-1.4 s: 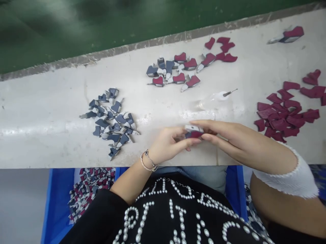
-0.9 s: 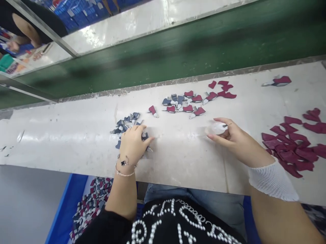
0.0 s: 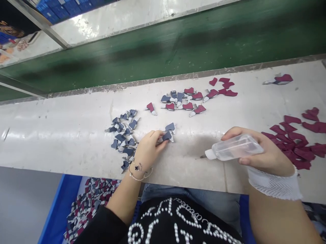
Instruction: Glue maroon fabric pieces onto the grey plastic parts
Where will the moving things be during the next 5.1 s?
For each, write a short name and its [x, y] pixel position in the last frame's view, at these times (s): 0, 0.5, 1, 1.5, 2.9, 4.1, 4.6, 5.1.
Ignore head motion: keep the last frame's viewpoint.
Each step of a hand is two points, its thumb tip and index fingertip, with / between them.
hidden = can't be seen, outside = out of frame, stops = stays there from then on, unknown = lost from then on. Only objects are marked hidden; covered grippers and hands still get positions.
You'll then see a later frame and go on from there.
clear glue bottle with needle tip: [234, 148] [240, 145] [246, 143] [224, 140] [230, 147] [230, 144] hidden hidden
grey plastic part: [167, 136] [181, 136] [183, 133] [190, 144] [190, 144] [193, 148] [188, 147] [187, 149]
left hand: [164, 140]/[164, 135] [175, 127]/[179, 126] [182, 134]/[184, 131] [201, 156]/[194, 143] [200, 160]/[193, 143] [201, 166]/[195, 147] [198, 162]/[189, 143] [198, 167]/[186, 145]

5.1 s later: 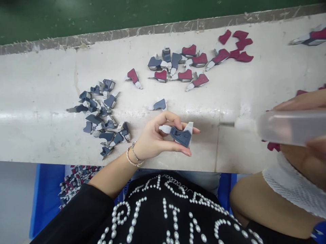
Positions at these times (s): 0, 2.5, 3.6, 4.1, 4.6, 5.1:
clear glue bottle with needle tip: hidden outside [220, 113] stops
grey plastic part: [179, 134] [188, 129] [178, 133] [189, 139] [194, 142] [195, 142]
maroon fabric piece: hidden hidden outside [212, 157] [197, 147] [199, 143]
left hand: [192, 158]/[179, 129] [199, 146]/[188, 126] [188, 138]/[178, 130] [198, 148]/[188, 138] [196, 146]/[195, 139] [199, 150]/[196, 139]

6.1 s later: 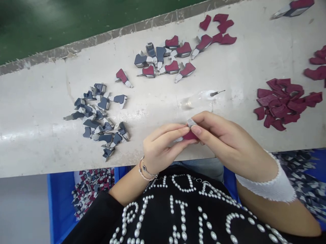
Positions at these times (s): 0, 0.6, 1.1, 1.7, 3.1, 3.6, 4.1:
clear glue bottle with needle tip: [204, 98] [204, 98] [204, 98] [204, 98] [289, 111] hidden hidden
grey plastic part: [188, 131] [190, 133] [190, 147] [178, 128] [158, 68] stops
grey plastic part: [120, 100] [120, 100] [120, 100] [120, 100] [161, 112] [168, 115] [175, 117]
maroon fabric piece: [190, 136] [188, 139] [184, 136] [180, 132] [158, 66] stops
left hand: [194, 142]/[193, 132] [194, 148]/[188, 127] [192, 156]/[181, 151] [182, 134]/[173, 129] [151, 104]/[160, 107] unknown
right hand: [191, 126]/[197, 136] [191, 137]/[187, 134] [191, 156]/[186, 152] [209, 132]/[201, 113] [268, 132]/[243, 106] [176, 129]/[176, 115] unknown

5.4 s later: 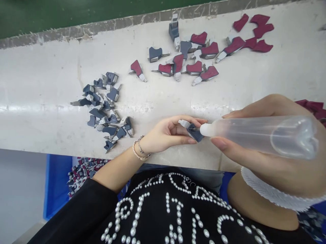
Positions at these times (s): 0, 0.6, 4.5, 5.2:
clear glue bottle with needle tip: [262, 134] [263, 143] [284, 128] [206, 112]
grey plastic part: [192, 130] [192, 129] [188, 135] [186, 129]
left hand: [197, 142]/[201, 128] [197, 141]/[201, 126] [190, 148]/[192, 130] [188, 140]/[182, 126]
right hand: [208, 136]/[234, 131] [207, 144]/[232, 137] [270, 147]/[280, 100] [256, 104]/[260, 91]

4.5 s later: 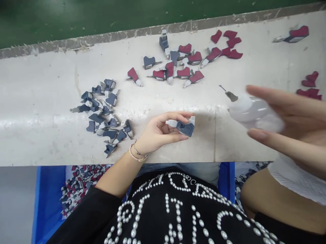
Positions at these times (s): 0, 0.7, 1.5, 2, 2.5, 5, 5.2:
clear glue bottle with needle tip: [255, 114] [204, 110] stops
grey plastic part: [184, 127] [177, 124] [178, 136] [180, 139] [182, 143] [181, 146] [194, 150]
maroon fabric piece: hidden hidden [276, 101] [211, 161] [188, 149] [190, 148] [200, 154]
left hand: [187, 140]/[187, 124] [184, 134]/[179, 122] [187, 153]/[178, 133] unknown
right hand: [248, 130]/[249, 94] [236, 100]/[238, 89] [266, 108]/[253, 102] [223, 184]/[207, 151] [189, 143]/[192, 146] [191, 148]/[200, 149] [201, 149]/[195, 153]

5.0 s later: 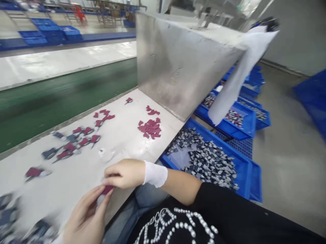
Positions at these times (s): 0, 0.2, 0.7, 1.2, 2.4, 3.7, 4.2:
clear glue bottle with needle tip: [104, 155] [104, 155] [104, 155] [104, 155] [104, 155] [113, 147] [110, 147]
grey plastic part: [104, 193] [110, 187] [104, 189] [107, 194] [103, 197] [66, 170] [66, 170]
maroon fabric piece: [107, 189] [110, 187] [104, 191] [109, 196] [105, 200] hidden hidden
grey plastic part: hidden hidden [32, 240] [32, 240] [32, 240] [32, 238] [83, 174]
left hand: [109, 193]/[102, 189] [111, 191]/[108, 188] [109, 195]/[99, 188] [115, 197]/[108, 206] unknown
right hand: [100, 189]/[110, 184] [102, 185]/[109, 189] [107, 187]/[100, 184] [112, 190]/[97, 197] [110, 194]/[98, 201] [114, 149]/[106, 139] [111, 154]/[99, 146]

